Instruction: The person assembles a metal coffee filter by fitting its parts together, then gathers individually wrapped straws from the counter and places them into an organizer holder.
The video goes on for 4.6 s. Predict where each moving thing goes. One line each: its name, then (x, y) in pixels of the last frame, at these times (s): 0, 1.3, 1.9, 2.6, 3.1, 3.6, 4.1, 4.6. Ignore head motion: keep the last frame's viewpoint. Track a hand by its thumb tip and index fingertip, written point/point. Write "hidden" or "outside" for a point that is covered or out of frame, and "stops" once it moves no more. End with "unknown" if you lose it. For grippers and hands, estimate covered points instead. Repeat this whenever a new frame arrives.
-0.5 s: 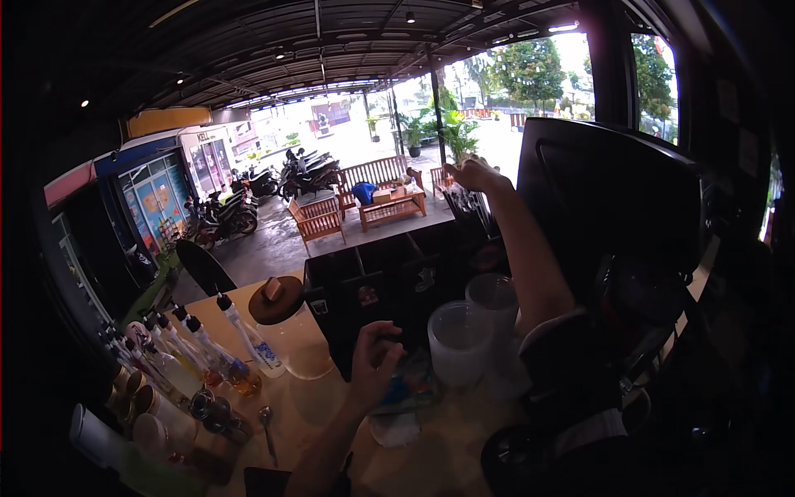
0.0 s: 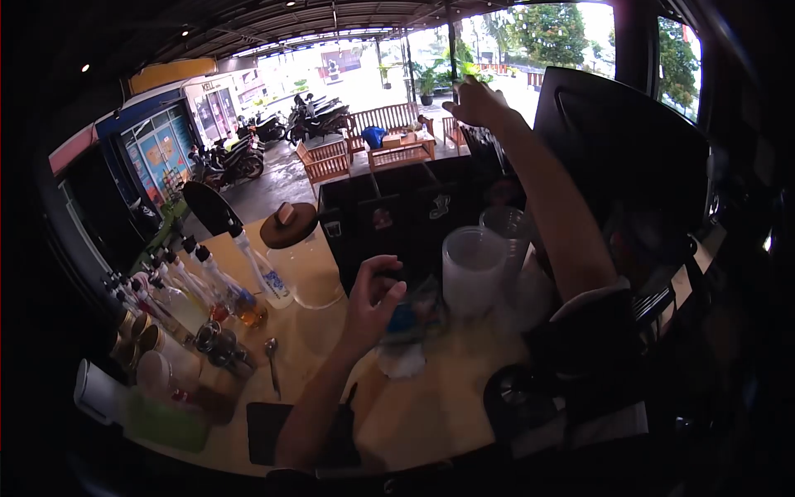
dark grey cloth: (302, 435) (291, 446) (356, 431) (277, 428) (275, 423) (286, 418) (279, 417) (279, 414)
blue and green tissue pack: (411, 316) (411, 316) (411, 316) (411, 316) (411, 316) (402, 316) (405, 313) (336, 323)
left hand: (401, 283)/(392, 257) (266, 385)/(260, 376) (267, 383)/(259, 372) (272, 403)/(267, 384) (288, 412)/(279, 390) stops
right hand: (444, 102)/(460, 88) (288, 450)/(269, 431) (354, 417)/(359, 386) (284, 424)/(283, 392) (306, 454)/(301, 428) (409, 334)/(411, 317) (424, 323)/(426, 310) (356, 321)/(358, 314)

